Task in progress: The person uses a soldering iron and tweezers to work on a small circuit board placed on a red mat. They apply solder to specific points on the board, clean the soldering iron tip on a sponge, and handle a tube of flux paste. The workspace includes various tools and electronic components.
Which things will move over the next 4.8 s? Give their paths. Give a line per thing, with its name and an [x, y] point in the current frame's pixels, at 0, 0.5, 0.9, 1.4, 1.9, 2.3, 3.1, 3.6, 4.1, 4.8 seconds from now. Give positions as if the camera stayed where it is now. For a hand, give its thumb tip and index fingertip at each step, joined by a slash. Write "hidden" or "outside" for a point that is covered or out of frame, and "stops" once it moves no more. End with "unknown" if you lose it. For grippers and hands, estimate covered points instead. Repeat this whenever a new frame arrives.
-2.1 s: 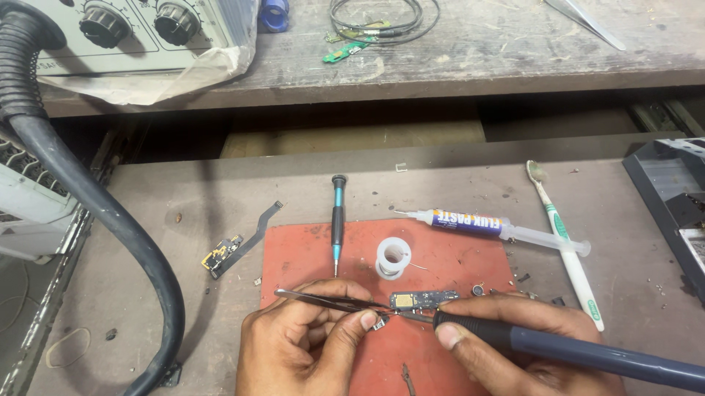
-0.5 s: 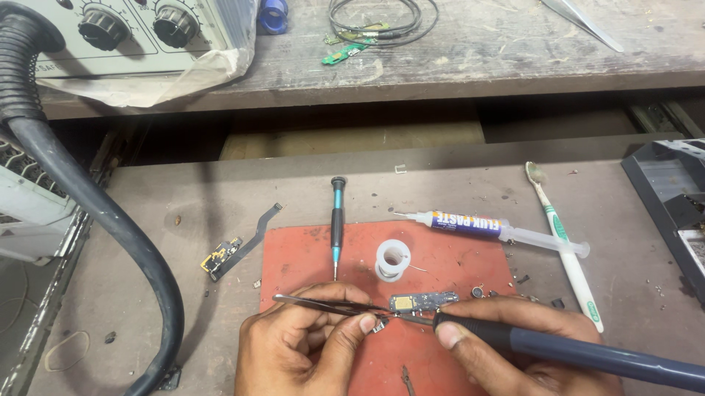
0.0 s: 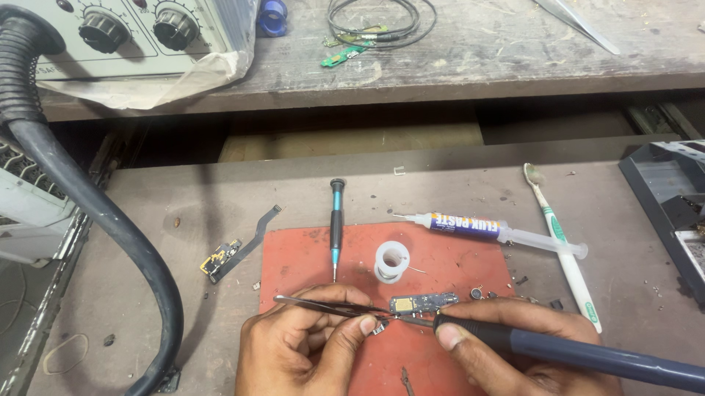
blue-handled soldering iron: [548, 348] [549, 347] [548, 347] [548, 346] [548, 346] [549, 346] [548, 346] [548, 347] [548, 349] [539, 367]
right hand: [448, 339]/[457, 319] [449, 337]/[459, 319] [448, 336]/[458, 319] [446, 336]/[456, 317] [449, 339]/[457, 321] [447, 337]/[458, 319] [448, 338]/[457, 320] [448, 339]/[455, 319] [451, 339]/[454, 316] [454, 358]/[453, 326]

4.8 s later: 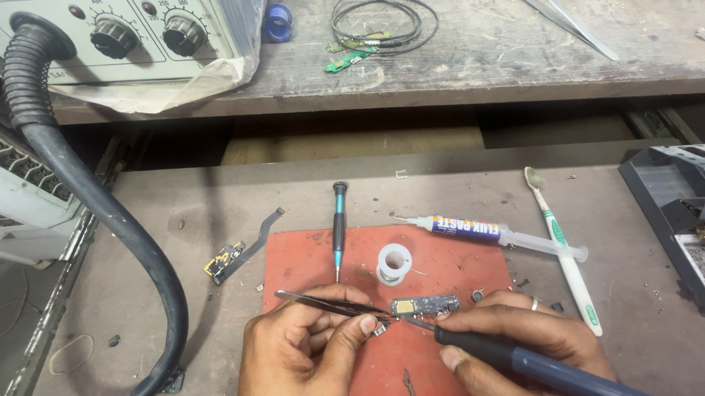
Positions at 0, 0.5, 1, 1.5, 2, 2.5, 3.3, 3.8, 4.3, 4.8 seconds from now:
blue-handled soldering iron: [540, 369] [549, 360] [551, 353] [542, 370] [542, 364] [543, 361] stops
right hand: [455, 360]/[455, 328] [464, 348]/[463, 326] [473, 340]/[478, 323] [467, 356]/[471, 326] [464, 356]/[464, 325] stops

